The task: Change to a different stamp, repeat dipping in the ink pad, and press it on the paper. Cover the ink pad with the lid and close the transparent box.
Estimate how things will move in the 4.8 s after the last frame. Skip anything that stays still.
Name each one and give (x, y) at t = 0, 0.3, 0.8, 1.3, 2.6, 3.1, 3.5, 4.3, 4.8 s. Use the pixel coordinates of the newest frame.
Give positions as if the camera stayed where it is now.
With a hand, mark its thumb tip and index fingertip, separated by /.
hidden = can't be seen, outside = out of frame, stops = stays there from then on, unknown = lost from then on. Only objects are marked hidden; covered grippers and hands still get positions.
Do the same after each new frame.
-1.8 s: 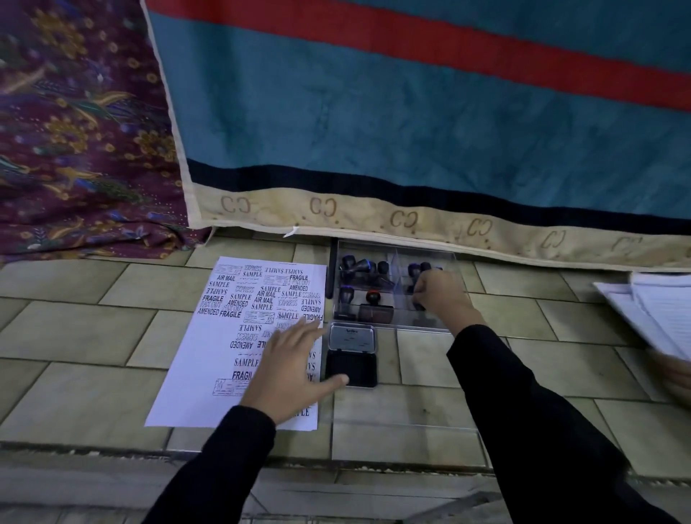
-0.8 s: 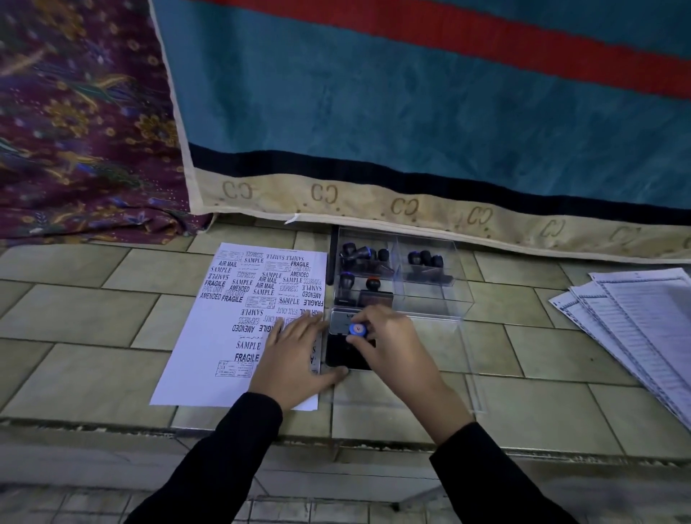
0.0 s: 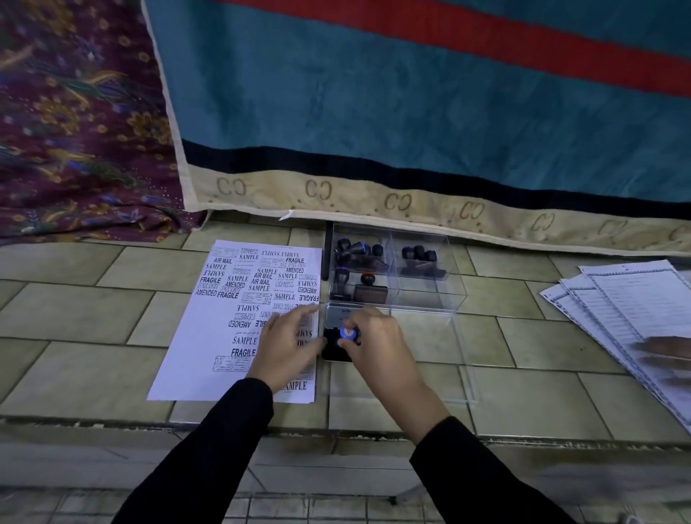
blue-topped rubber stamp: (345, 339) (346, 350) (234, 356) (232, 364) (273, 292) (355, 257) (345, 263) (357, 276) (357, 276)
left hand: (322, 332)/(319, 304) (250, 302)/(255, 278) (183, 333)/(184, 319) (181, 332)/(184, 318) (184, 332)/(185, 317) (181, 329)/(182, 312) (182, 330)/(181, 312) (174, 315)/(174, 305) (350, 355)/(321, 294)
right hand: (343, 335)/(348, 329) (342, 354)/(342, 339) (232, 347)/(236, 338) (227, 355)/(234, 349) (271, 288)/(281, 271) (354, 254)/(358, 251) (341, 258)/(345, 259) (370, 256)/(372, 256) (371, 309)/(372, 316)

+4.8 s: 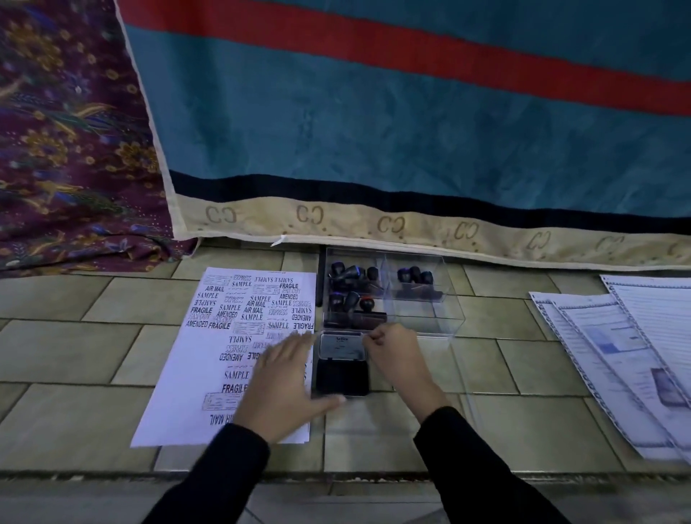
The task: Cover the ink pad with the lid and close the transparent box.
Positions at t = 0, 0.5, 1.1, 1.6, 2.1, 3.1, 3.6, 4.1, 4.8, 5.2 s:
Artline ink pad with hinged lid: (342, 367) (343, 366) (343, 374) (342, 373) (401, 307) (414, 312) stops
transparent box lid: (395, 384) (395, 384) (395, 384) (395, 384) (395, 384) (395, 384) (395, 384) (393, 386) (391, 281) (388, 285)
left hand: (344, 390)/(314, 324) (349, 392)/(322, 334) (354, 404)/(329, 340) (332, 370)/(325, 347) (308, 368)/(323, 345) (310, 367)/(322, 347) (308, 369)/(314, 363) (315, 388)/(316, 389) (322, 286)/(322, 277) (324, 292)/(322, 282)
right hand: (366, 336)/(368, 343) (366, 338)/(367, 336) (377, 374)/(364, 365) (339, 389)/(335, 345) (393, 324)/(395, 291) (420, 321)/(416, 309) (458, 348)/(466, 357) (474, 392)/(486, 411) (456, 284)/(453, 287) (448, 290)/(449, 288)

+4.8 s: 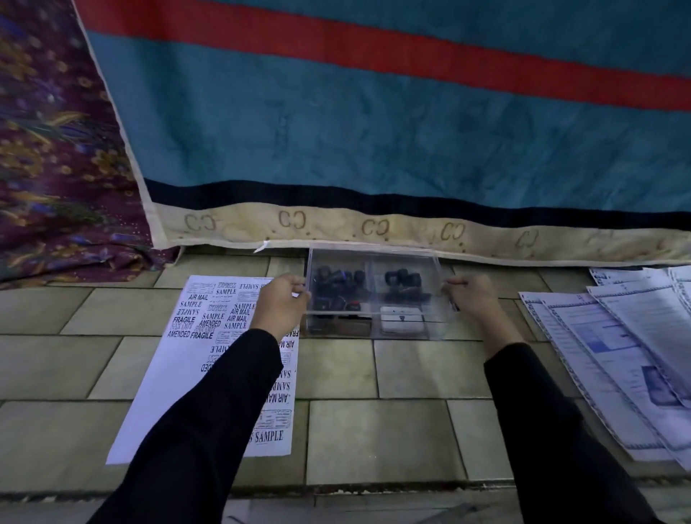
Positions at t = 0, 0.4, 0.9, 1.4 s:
left hand: (305, 292)/(306, 283) (308, 298)/(306, 287) (311, 297)/(307, 286) (311, 312)/(304, 302)
right hand: (443, 287)/(439, 289) (436, 292)/(437, 290) (436, 294)/(440, 291) (439, 304)/(441, 307)

